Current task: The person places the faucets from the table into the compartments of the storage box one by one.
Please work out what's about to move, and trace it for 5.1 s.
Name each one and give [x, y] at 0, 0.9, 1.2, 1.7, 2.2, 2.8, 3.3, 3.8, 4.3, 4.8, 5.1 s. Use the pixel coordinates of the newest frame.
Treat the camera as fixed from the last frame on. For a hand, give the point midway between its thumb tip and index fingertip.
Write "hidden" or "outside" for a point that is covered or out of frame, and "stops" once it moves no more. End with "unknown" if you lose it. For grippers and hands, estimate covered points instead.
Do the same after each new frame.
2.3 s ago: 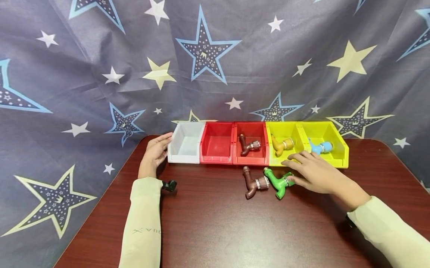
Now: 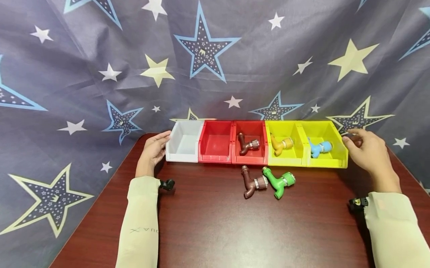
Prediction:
left hand: [167, 134] [167, 134] [166, 133] [166, 133] [167, 122] [196, 129] [220, 145] [237, 161] [246, 181] [246, 192] [247, 196]
right hand: [339, 134] [334, 143] [336, 143] [335, 146] stops

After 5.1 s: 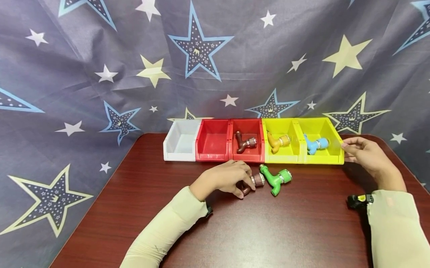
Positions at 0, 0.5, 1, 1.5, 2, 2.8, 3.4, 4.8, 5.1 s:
brown faucet: [251, 181] [250, 181] [249, 176] [234, 160] [218, 146] [216, 139] stops
left hand: [244, 194] [240, 195] [238, 188] [226, 174] [213, 158] [209, 150] [209, 149] [211, 147] [212, 142]

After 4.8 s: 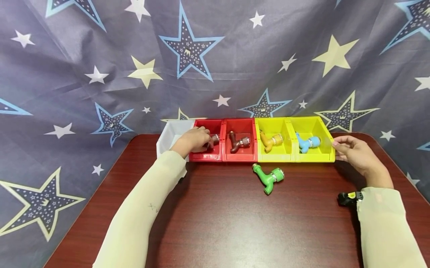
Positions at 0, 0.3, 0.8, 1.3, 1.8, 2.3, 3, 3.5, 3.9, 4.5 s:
green faucet: [268, 179] [268, 179] [268, 179] [268, 179] [268, 179] [268, 179] [270, 181] [269, 180] [269, 180] [252, 168]
left hand: [204, 147] [205, 143] [213, 137] [236, 151] [253, 176] [266, 193] [266, 193] [263, 193] [262, 193] [245, 180]

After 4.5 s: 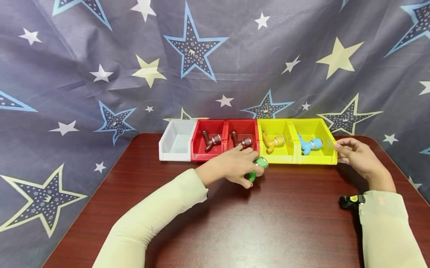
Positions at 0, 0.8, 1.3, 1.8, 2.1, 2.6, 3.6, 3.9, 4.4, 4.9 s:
green faucet: [255, 168] [224, 148] [204, 138] [190, 132] [185, 132] [180, 134] [181, 138] [182, 139] stops
left hand: [247, 181] [217, 159] [200, 148] [187, 143] [183, 143] [176, 145] [175, 146] [175, 147] stops

